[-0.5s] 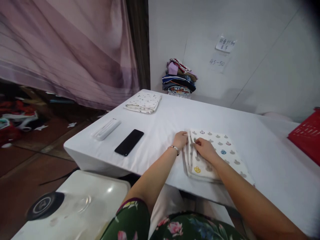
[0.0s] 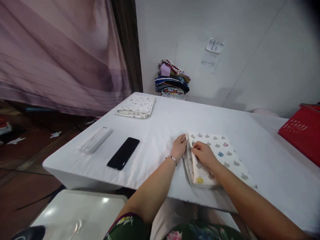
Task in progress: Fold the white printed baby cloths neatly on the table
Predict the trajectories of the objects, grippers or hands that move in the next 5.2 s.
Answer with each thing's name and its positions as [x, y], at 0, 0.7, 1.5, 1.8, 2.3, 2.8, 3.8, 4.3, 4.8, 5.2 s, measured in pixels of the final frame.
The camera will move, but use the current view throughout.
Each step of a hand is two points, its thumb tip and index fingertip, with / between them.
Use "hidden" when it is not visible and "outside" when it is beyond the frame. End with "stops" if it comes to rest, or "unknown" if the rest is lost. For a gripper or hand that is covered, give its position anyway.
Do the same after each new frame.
left hand: [189, 140]/[187, 135] [189, 142]/[185, 133] [190, 143]/[185, 132] [189, 142]/[185, 132] [189, 142]/[184, 132] [188, 142]/[184, 133] [201, 145]/[200, 137] [201, 149]/[197, 140] [194, 153]/[187, 143] [211, 184]/[210, 165]
right hand: [191, 149]/[192, 151] [196, 140]/[193, 138] [191, 135]/[190, 133] [192, 166]/[198, 167] [191, 170]/[193, 170] [189, 180]/[184, 172] [192, 175]/[188, 159] [219, 150]/[219, 144] [243, 160]/[240, 154] [239, 160]/[235, 154]

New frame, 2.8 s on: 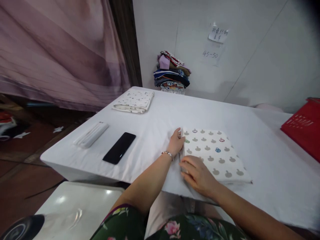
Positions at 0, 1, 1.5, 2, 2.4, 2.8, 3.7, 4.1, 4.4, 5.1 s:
left hand: [185, 138]/[181, 128] [197, 141]/[196, 133] [197, 145]/[194, 136] [190, 149]/[183, 139] [205, 180]/[205, 161] [200, 181]/[205, 167] [196, 179]/[203, 169] [195, 179]/[203, 169] [195, 179]/[203, 169] [186, 177]/[205, 171]
right hand: [183, 176]/[178, 168] [186, 171]/[184, 155] [217, 146]/[217, 140] [240, 156]/[237, 150] [235, 157]/[232, 151] [244, 155]/[235, 153] [255, 179]/[252, 179] [256, 180]/[252, 179] [256, 179]/[254, 181] [252, 185]/[240, 168]

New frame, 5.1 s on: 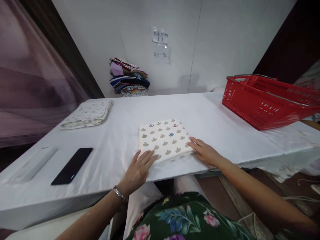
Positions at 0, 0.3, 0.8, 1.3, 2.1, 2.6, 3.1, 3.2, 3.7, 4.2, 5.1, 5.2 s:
white mushroom-print baby cloth: [165, 139] [165, 140] [165, 140] [163, 130] [173, 144] [171, 143] [167, 142] stops
left hand: [143, 168]/[158, 157] [145, 169]/[159, 157] [142, 167]/[153, 156] [134, 135]/[132, 121] [147, 128]/[147, 129] [143, 131]/[144, 127] [145, 130]/[146, 127] stops
right hand: [198, 153]/[188, 144] [197, 150]/[186, 145] [195, 146]/[187, 139] [188, 126]/[184, 120] [181, 122]/[180, 122] [173, 122]/[173, 122] [144, 137]/[150, 138] [146, 137]/[150, 138] [148, 138]/[150, 141] [148, 139]/[150, 142] stops

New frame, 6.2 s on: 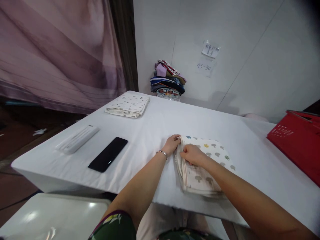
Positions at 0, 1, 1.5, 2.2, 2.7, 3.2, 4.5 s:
left hand: [182, 140]/[182, 136] [180, 146]/[182, 135] [181, 150]/[183, 134] [183, 149]/[183, 133] [182, 143]/[184, 136] [180, 140]/[185, 137] [179, 140]/[177, 143]

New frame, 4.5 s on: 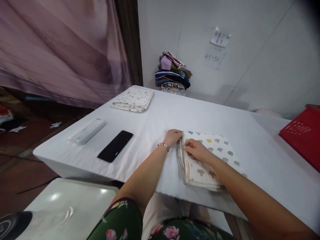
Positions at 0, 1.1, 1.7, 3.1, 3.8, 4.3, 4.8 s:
left hand: [183, 135]/[181, 137] [188, 135]/[183, 133] [188, 136]/[185, 134] [189, 136]/[185, 134] [189, 136]/[185, 134] [189, 136]/[185, 134] [190, 136]/[183, 130]
right hand: [184, 147]/[186, 148] [188, 166]/[184, 166] [217, 173]/[214, 159] [247, 155]/[233, 155] [241, 166]/[240, 162] [241, 165]/[242, 164] [240, 157]/[236, 157]

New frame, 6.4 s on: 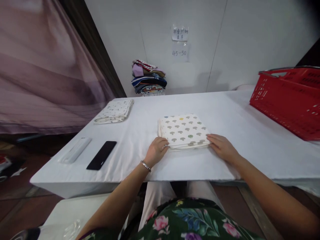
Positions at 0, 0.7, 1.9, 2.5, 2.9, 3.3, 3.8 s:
left hand: [168, 146]/[170, 144] [181, 148]/[180, 142] [161, 141]/[161, 139] [162, 135]/[164, 136] [164, 129]/[159, 125] [171, 129]/[167, 124] [170, 129]/[166, 124]
right hand: [211, 144]/[205, 138] [199, 146]/[195, 140] [189, 149]/[186, 139] [165, 149]/[164, 139] [165, 151]/[162, 139] [189, 131]/[190, 124] [200, 120]/[201, 119]

